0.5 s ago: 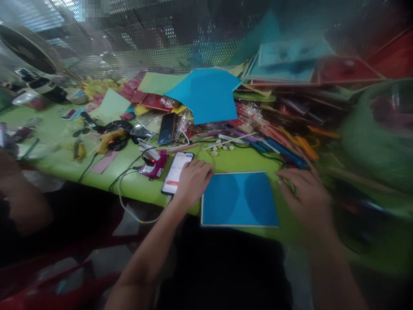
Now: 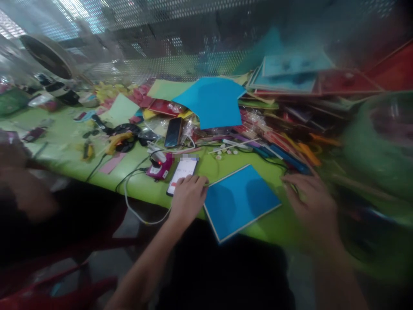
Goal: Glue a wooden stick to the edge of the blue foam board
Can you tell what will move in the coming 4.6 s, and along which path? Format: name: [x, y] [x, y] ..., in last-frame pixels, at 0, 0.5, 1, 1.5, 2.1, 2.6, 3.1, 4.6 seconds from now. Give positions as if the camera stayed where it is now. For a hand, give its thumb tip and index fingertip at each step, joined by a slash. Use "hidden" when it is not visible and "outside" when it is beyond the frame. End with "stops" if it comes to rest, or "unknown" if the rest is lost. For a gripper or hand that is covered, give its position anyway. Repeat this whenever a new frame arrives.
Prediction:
thin wooden stick: [237, 146] [237, 146] [237, 146] [237, 146] [231, 146] [248, 161] [248, 167] [250, 166]
left hand: [205, 186]/[207, 186] [215, 201]/[217, 199] [230, 181]/[233, 167] [233, 182]/[235, 169] [231, 182]/[233, 169] [229, 180]/[231, 168] [229, 181]/[231, 168] [230, 176]/[231, 162]
right hand: [286, 185]/[281, 179] [275, 188]/[272, 186] [273, 189]/[269, 186] [269, 175]/[263, 169] [244, 147]/[245, 147] [267, 168]/[264, 166] [267, 170]/[263, 169] [274, 168]/[271, 170]

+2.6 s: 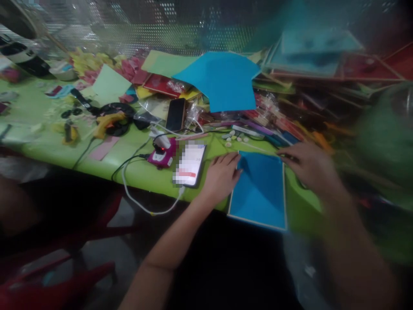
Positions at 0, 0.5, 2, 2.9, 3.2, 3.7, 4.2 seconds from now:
thin wooden stick: [261, 149] [260, 155] [263, 154] [262, 155] [262, 154] [261, 155] [268, 155]
left hand: [240, 168]/[242, 156] [240, 169]/[241, 155] [240, 164]/[241, 150] [235, 159]/[241, 151] [236, 160]/[240, 152] [237, 161]/[241, 152] [273, 154]/[277, 144]
right hand: [281, 156]/[276, 154] [280, 158]/[274, 157] [287, 157]/[282, 159] [287, 157]/[281, 159] [286, 158]/[281, 159] [286, 156]/[283, 159] [290, 150]/[286, 153]

